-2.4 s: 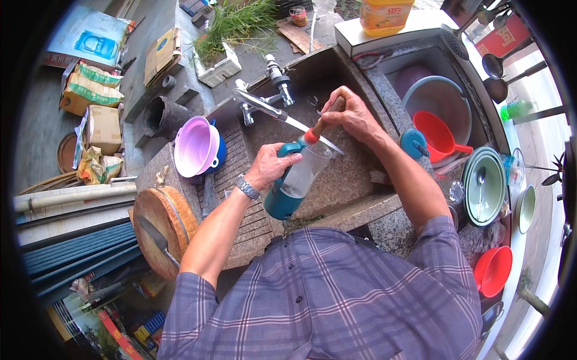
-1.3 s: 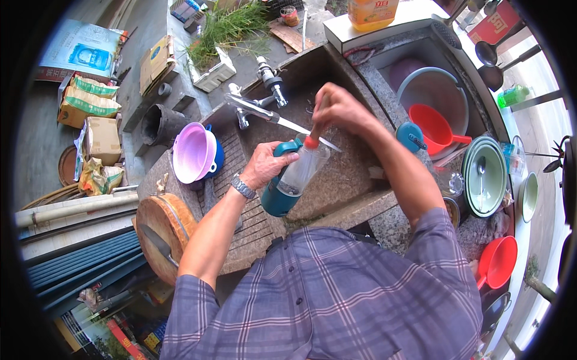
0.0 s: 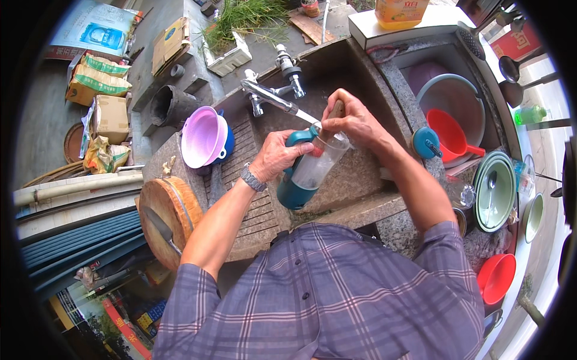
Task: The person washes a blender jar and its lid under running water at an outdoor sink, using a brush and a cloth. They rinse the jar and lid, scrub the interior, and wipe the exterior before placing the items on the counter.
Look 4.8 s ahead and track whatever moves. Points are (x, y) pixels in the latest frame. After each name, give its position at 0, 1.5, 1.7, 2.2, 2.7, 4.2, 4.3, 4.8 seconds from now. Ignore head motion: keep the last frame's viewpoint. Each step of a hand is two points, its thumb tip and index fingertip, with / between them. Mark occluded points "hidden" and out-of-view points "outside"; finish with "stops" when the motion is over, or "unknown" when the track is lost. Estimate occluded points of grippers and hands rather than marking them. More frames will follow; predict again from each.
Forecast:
clear blender jar with teal base and handle: (309, 171) (304, 175) (304, 171) (304, 169) (309, 168) (292, 166) (293, 166) (291, 170)
wooden-handled brush with red collar and white bristles: (325, 138) (341, 123) (341, 148) (330, 143) (336, 144) (364, 133) (352, 141) (349, 143)
left hand: (313, 147)/(313, 141) (319, 158)/(317, 142) (319, 160)/(313, 139) (323, 157)/(327, 139) (328, 159)/(326, 144) (291, 142)/(288, 139) (288, 142)/(285, 140) (294, 145)/(288, 142)
right hand: (324, 124)/(330, 111) (360, 102)/(369, 90) (356, 128)/(363, 117) (336, 132)/(344, 121) (345, 130)/(353, 117) (378, 134)/(391, 133) (361, 143)/(373, 141) (367, 154)/(386, 151)

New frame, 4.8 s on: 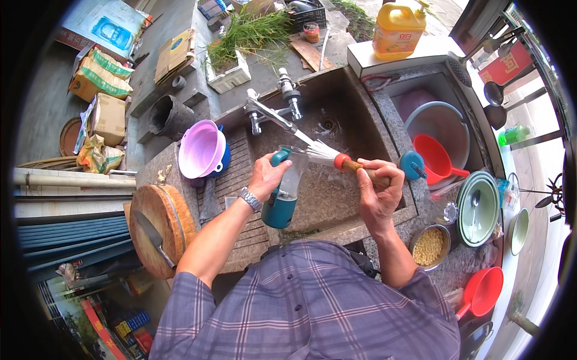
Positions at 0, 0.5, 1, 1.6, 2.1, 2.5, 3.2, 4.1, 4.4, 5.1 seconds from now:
clear blender jar with teal base and handle: (285, 187) (287, 185) (300, 174) (299, 177) (300, 173) (308, 177) (302, 178) (287, 181) (272, 177) (273, 180)
wooden-handled brush with red collar and white bristles: (343, 162) (357, 138) (356, 139) (351, 156) (328, 150) (341, 150) (337, 158) (348, 151) (346, 175) (376, 205)
left hand: (290, 164)/(284, 160) (294, 173)/(287, 157) (302, 178)/(296, 152) (304, 180)/(297, 154) (304, 178)/(300, 152) (311, 181)/(311, 155) (314, 176)/(311, 157) (304, 183)/(301, 161) (294, 190)/(292, 166) (272, 194)/(261, 169)
right hand: (358, 173)/(375, 170) (381, 133)/(394, 131) (381, 129)/(393, 123) (377, 147)/(385, 146) (355, 141)/(364, 134) (355, 131)/(362, 123) (347, 134)/(354, 126) (367, 135)/(375, 130) (354, 178)/(354, 176) (380, 203)/(380, 200)

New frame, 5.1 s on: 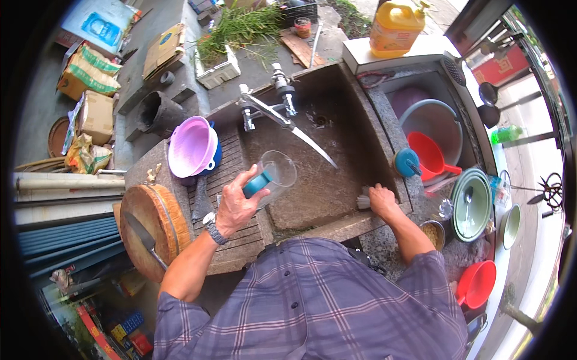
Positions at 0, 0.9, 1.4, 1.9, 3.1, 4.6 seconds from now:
clear blender jar with teal base and handle: (269, 178) (288, 181) (288, 175) (274, 184) (270, 187) (270, 182)
gray mesh dishcloth: hidden hidden hidden hidden (289, 157) (304, 182)
left hand: (269, 193)/(256, 167) (286, 194)/(276, 170) (290, 184)/(278, 163) (279, 185)/(267, 168) (272, 192)/(262, 172) (288, 191)/(291, 172)
right hand: (373, 200)/(373, 196) (300, 160)/(306, 166) (307, 155)/(306, 157) (311, 142)/(308, 144) (298, 159)/(294, 158) (299, 180)/(294, 181)

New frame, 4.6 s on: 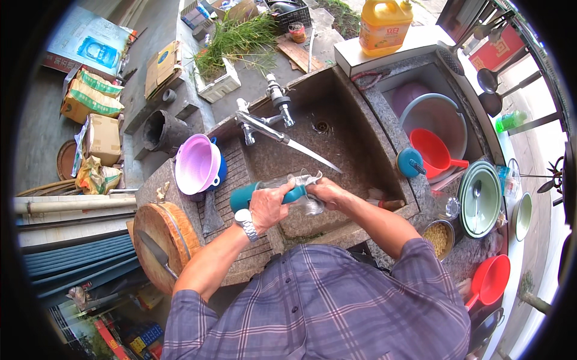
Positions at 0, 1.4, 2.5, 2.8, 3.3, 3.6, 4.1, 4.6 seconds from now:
clear blender jar with teal base and handle: (273, 194) (269, 183) (280, 197) (278, 200) (279, 199) (284, 199) (286, 201) (286, 191)
gray mesh dishcloth: (308, 191) (295, 191) (314, 171) (305, 187) (304, 166) (329, 173) (318, 180) (325, 177)
left hand: (292, 202)/(293, 183) (296, 217)/(311, 206) (297, 176)/(294, 174) (298, 182)/(296, 179) (298, 183)/(302, 171) (303, 190)/(305, 177) (304, 201)/(310, 181) (288, 193)/(293, 171)
right hand: (303, 189)/(298, 190) (297, 191)/(289, 177) (315, 178)/(309, 162) (312, 200)/(298, 193) (308, 173)/(304, 165) (328, 220)/(322, 199) (312, 227)/(309, 216) (312, 208)/(300, 187)

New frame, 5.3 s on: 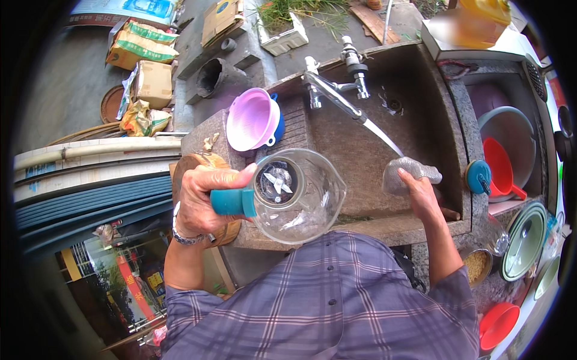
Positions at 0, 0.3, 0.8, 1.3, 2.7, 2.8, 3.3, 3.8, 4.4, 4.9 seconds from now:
clear blender jar with teal base and handle: (290, 193) (285, 197) (316, 178) (323, 191) (331, 209) (331, 210) (330, 196) (333, 210) (323, 199) (320, 202)
gray mesh dishcloth: (408, 175) (407, 177) (425, 164) (350, 189) hidden hidden (365, 207) hidden hidden (342, 212)
left hand: (254, 216)/(253, 176) (249, 207)/(255, 179) (289, 200)/(295, 160) (334, 209)/(349, 180) (348, 224)/(367, 202) (349, 224)/(367, 201) (345, 216)/(366, 200) (347, 228)/(364, 207) (338, 213)/(367, 201) (333, 211)/(354, 190)
right hand: (401, 170)/(397, 168) (406, 177)/(404, 173) (433, 190)/(429, 149) (344, 203)/(328, 199) (354, 200)/(349, 191) (356, 201)/(349, 193) (349, 202)/(348, 206) (351, 213)/(353, 212) (339, 204)/(335, 206) (342, 213)/(340, 213)

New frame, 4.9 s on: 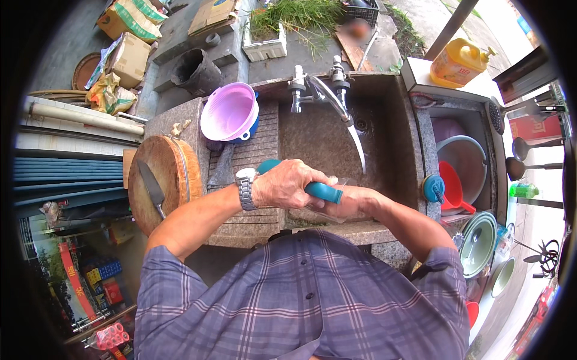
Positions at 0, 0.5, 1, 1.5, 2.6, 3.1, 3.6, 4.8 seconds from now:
clear blender jar with teal base and handle: (302, 191) (303, 184) (296, 190) (299, 189) (286, 183) (322, 171) (340, 173) (315, 167)
gray mesh dishcloth: (316, 205) (327, 197) (312, 209) (348, 178) (362, 171) (374, 175) (373, 164) (344, 165)
left hand: (314, 200)/(336, 182) (312, 205)/(341, 196) (308, 205)/(334, 196) (287, 203)/(301, 182) (257, 202)/(263, 173) (306, 184)/(304, 162) (342, 158)/(340, 155) (340, 179)/(352, 166)
right hand: (316, 207)/(313, 206) (314, 210)/(306, 208) (307, 212)/(308, 210) (349, 193)/(335, 180) (354, 168)/(353, 170) (370, 178)/(374, 170) (379, 161)/(369, 157) (352, 148)/(344, 154)

